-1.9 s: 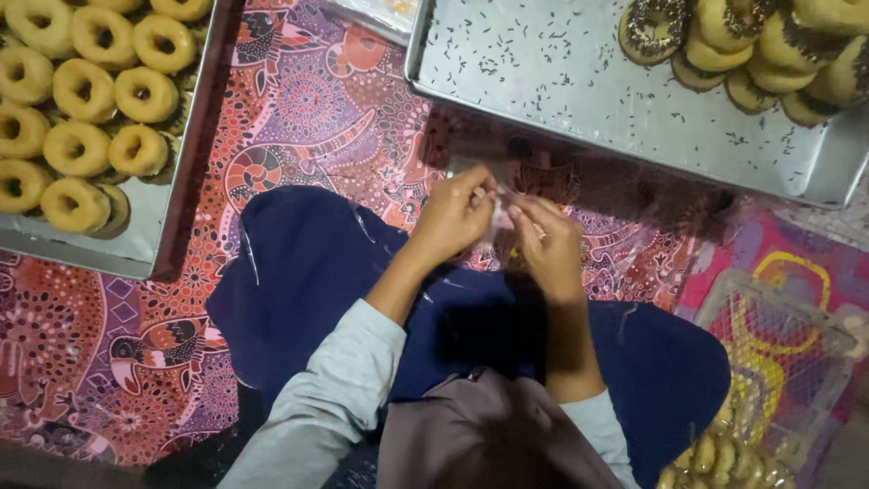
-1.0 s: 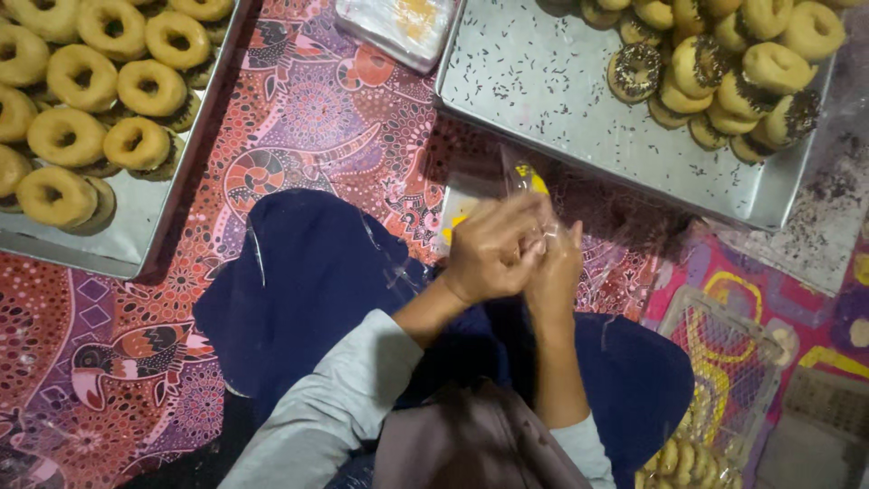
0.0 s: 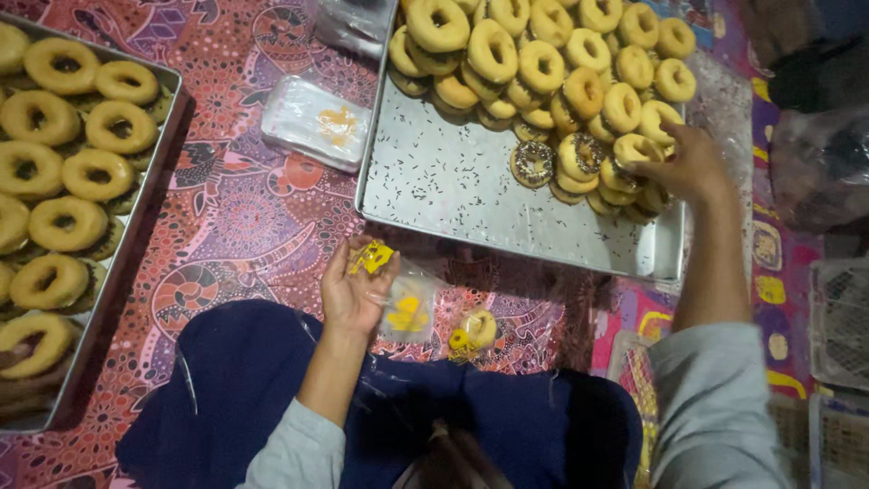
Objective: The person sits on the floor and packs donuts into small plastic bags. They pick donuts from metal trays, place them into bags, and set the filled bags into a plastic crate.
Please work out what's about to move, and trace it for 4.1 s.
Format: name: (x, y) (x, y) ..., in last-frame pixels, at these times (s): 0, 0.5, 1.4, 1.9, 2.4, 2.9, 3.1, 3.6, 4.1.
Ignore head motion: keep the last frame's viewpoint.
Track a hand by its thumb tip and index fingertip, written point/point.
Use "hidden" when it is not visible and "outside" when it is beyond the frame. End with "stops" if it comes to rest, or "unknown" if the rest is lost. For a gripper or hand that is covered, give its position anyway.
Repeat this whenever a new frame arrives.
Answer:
sprinkled donut: (638, 153) (646, 142) (400, 320) (408, 380) (311, 483) outside outside (340, 488) (319, 469)
clear plastic bag with yellow logo: (371, 262) (369, 252) (398, 287) (398, 313) (319, 427) (302, 465) (315, 466) (346, 438) (316, 433)
left hand: (342, 243)/(359, 243) (339, 237)/(358, 233) (337, 258)/(360, 233) (440, 419)/(426, 353) (290, 458)/(305, 444) (280, 444)/(288, 428) (298, 447)/(304, 430) (324, 468)/(329, 454) (284, 462)/(293, 443)
right hand: (628, 173)/(664, 128) (630, 149)/(655, 115) (402, 342)/(421, 300) (412, 338)/(426, 288) (345, 445)/(351, 422) (313, 488)/(302, 472) (307, 488)/(289, 472) (394, 362)/(389, 336) outside/(337, 414)

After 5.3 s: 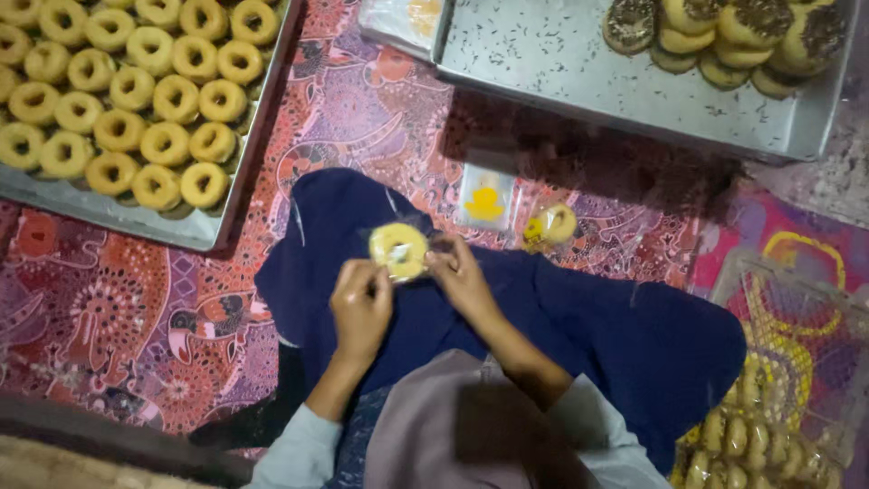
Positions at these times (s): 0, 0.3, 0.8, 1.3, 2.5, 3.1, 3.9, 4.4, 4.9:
sprinkled donut: (398, 251) (590, 200) (550, 220) hidden (562, 229) stops
sprinkled donut: (812, 37) (812, 37) (812, 37) (812, 37) (812, 37) (675, 120) (616, 134) (574, 149) (491, 204)
clear plastic bag with yellow logo: (398, 251) (588, 200) (547, 219) hidden (562, 229) stops
clear plastic bag with yellow logo: (485, 198) (493, 189) (494, 192) (528, 211) (635, 118) (611, 71) (603, 111) (567, 129) (486, 198)
left hand: (384, 272)/(381, 276) (510, 208)/(496, 192) (499, 185)/(495, 176) (532, 200)/(527, 191) (617, 81)/(603, 66) (607, 56)/(601, 33) (547, 67)/(567, 33) (500, 94)/(525, 58) (493, 236)/(506, 220)
right hand: (431, 262)/(432, 251) (616, 193)/(599, 190) (569, 210)/(594, 198) (549, 207)/(547, 198) (707, 117)/(709, 113) (658, 149)/(698, 102) (608, 165)/(658, 110) (558, 173)/(600, 128) (509, 223)/(509, 190)

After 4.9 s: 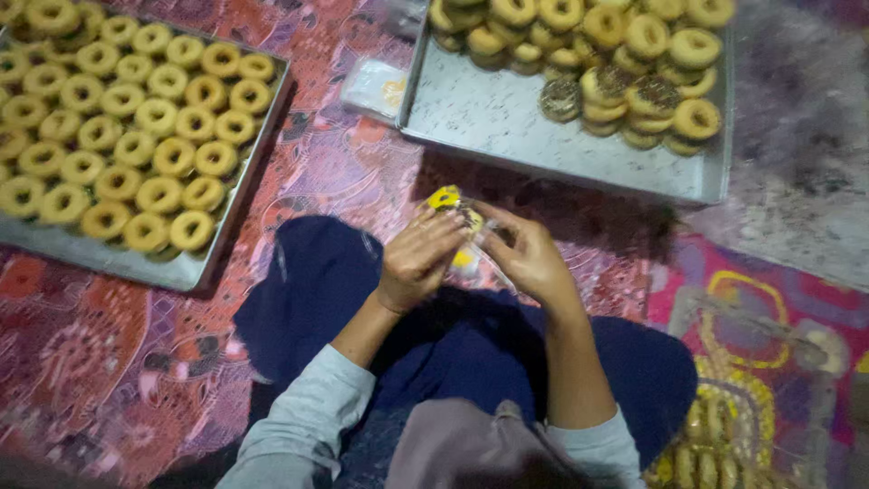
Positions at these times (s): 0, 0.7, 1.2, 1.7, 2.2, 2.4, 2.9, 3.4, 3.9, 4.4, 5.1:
sprinkled donut: (459, 217) (404, 277) (374, 311) (392, 279) (531, 251) (547, 248) (576, 249) (823, 425) hidden hidden hidden
bagged donut: hidden hidden hidden hidden hidden hidden (545, 260) (797, 436) hidden hidden hidden
clear plastic bag with yellow logo: (455, 212) (364, 273) (381, 304) (390, 286) (528, 258) (544, 256) (560, 255) (823, 432) hidden hidden hidden
clear plastic bag with yellow logo: hidden (470, 245) (470, 245) (470, 245) (470, 245) (470, 245) (470, 245) (472, 238) (467, 240) (503, 210) (550, 147)
left hand: (460, 243)/(469, 227) (373, 276)/(377, 266) (330, 263)/(360, 261) (368, 274)/(360, 288) (517, 255)/(504, 258) (528, 249)/(517, 244) (537, 242)/(539, 245) (466, 226)/(459, 214) (463, 229)/(467, 216) (497, 181)/(492, 150) (531, 113)/(522, 101)
right hand: (476, 235)/(476, 210) (388, 254)/(385, 236) (401, 281)/(388, 277) (412, 277)/(418, 284) (536, 250)/(564, 230) (547, 252)/(579, 243) (575, 255)/(573, 244) (772, 421)/(786, 423) (708, 341)/(725, 326) (523, 196)/(523, 181) (565, 175)/(565, 154)

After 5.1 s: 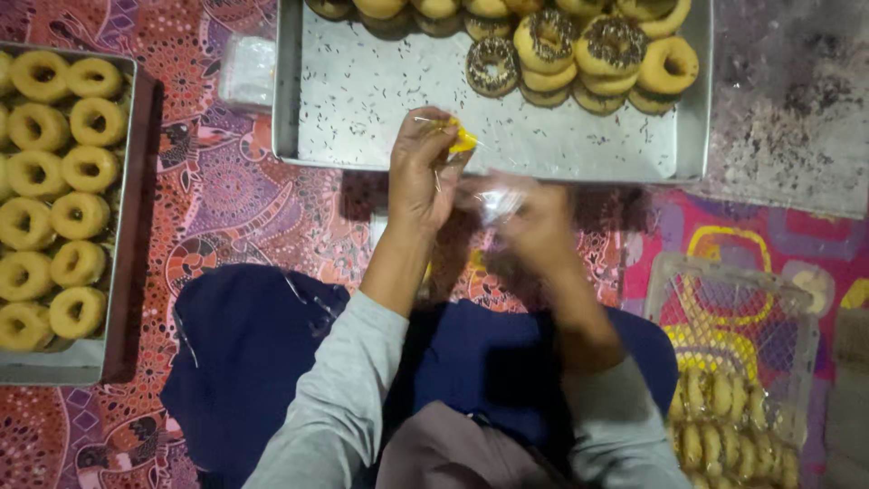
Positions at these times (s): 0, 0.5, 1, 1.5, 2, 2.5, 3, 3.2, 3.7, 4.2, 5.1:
sprinkled donut: (611, 46) (616, 67) (462, 180) (337, 330) (249, 415) (255, 394) (260, 390) (289, 396) (258, 383) (288, 364) (406, 282)
clear plastic bag with yellow logo: (475, 170) (421, 117) (453, 159) (340, 309) (262, 393) (275, 380) (266, 367) (291, 376) (268, 369) (293, 359) (407, 281)
left hand: (444, 124)/(429, 106) (372, 102)/(407, 93) (413, 135)/(455, 110) (360, 349)/(354, 327) (254, 362)/(264, 347) (240, 365)/(253, 349) (234, 381)/(232, 358) (231, 370)/(247, 351) (226, 377)/(232, 365) (264, 398)/(260, 385) (377, 291)/(370, 284)
right hand: (504, 195)/(499, 165) (593, 92)/(641, 59) (455, 200)/(492, 149) (373, 317)/(365, 285) (265, 393)/(252, 381) (335, 308)/(331, 283) (289, 382)/(287, 338) (310, 348)/(299, 338) (276, 335)/(274, 332) (318, 343)/(331, 353) (420, 260)/(423, 251)

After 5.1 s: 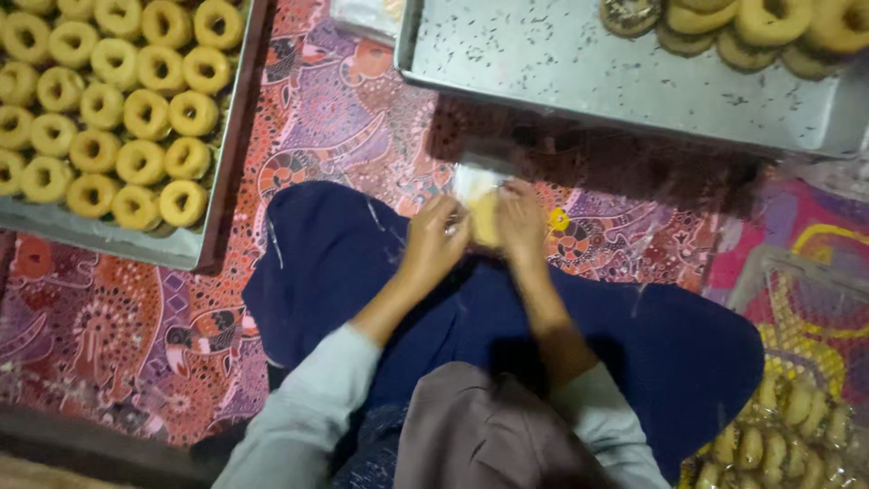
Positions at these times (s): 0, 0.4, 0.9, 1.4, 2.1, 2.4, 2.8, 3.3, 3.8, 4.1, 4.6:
sprinkled donut: (486, 219) (536, 220) (590, 222) stops
sprinkled donut: outside outside outside outside (538, 88) (528, 82) (392, 239) (354, 285) (361, 267) (383, 281) (383, 250)
clear plastic bag with yellow logo: (486, 219) (535, 220) (587, 222) stops
clear plastic bag with yellow logo: (477, 183) (491, 192) (512, 158) (568, 78) (532, 62) (525, 70) (392, 235) (351, 279) (361, 264) (380, 269) (384, 249)
left hand: (459, 221)/(453, 213) (482, 177)/(488, 166) (495, 128)/(494, 107) (539, 39)/(524, 22) (479, 40)/(503, 17) (530, 158)/(480, 77) (373, 233)/(386, 223) (347, 254)/(351, 241) (331, 264)/(319, 247) (340, 252)/(355, 251) (360, 271)/(360, 272)
right hand: (502, 201)/(505, 192) (558, 172)/(581, 162) (533, 158)/(544, 124) (604, 88)/(609, 78) (522, 112)/(575, 48) (509, 116)/(553, 48) (421, 226)/(423, 207) (349, 261)/(330, 239) (393, 264)/(386, 238) (400, 234)/(390, 237) (408, 234)/(413, 248)

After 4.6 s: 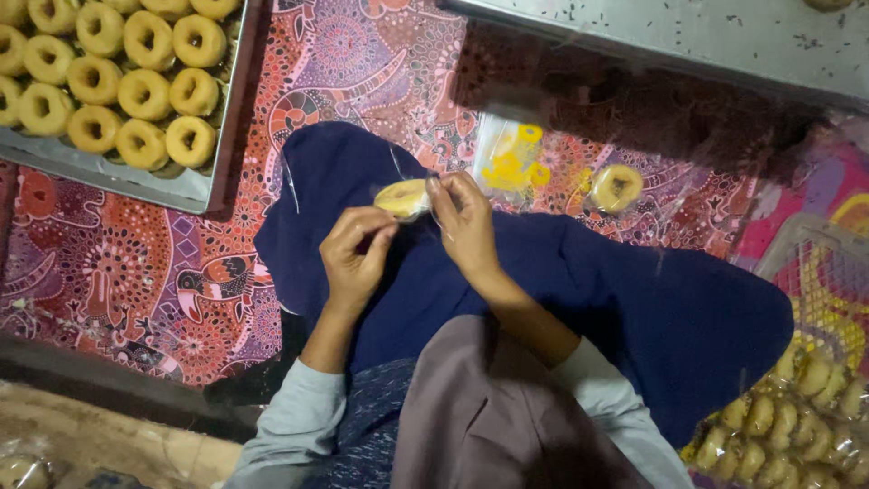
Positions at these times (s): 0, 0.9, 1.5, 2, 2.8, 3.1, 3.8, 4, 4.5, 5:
sprinkled donut: (405, 200) (631, 171) (635, 182) (635, 182) (635, 182) (635, 182) hidden hidden hidden hidden
sprinkled donut: outside outside outside outside outside (612, 8) (512, 70) (542, 96) hidden hidden
clear plastic bag with yellow logo: (405, 200) (625, 173) (632, 184) (632, 184) (632, 184) (632, 184) hidden hidden hidden hidden
clear plastic bag with yellow logo: (509, 158) (504, 154) (554, 152) (584, 103) (443, 79) (449, 75) (502, 53) (533, 74) (544, 156) (545, 118)
left hand: (381, 219)/(380, 221) (565, 142)/(555, 128) (555, 131)/(557, 118) (564, 152)/(568, 129) (407, 66)/(431, 59) (409, 69)/(440, 56) (519, 95)/(499, 48) (555, 161)/(547, 68) (532, 112)/(538, 100) (534, 100)/(543, 95)
right hand: (430, 184)/(435, 201) (645, 165)/(646, 155) (583, 140)/(581, 130) (572, 152)/(586, 107) outside (588, 54)/outside (518, 91)/(545, 31) (539, 113)/(564, 55) (548, 127)/(554, 122) (542, 127)/(546, 103)

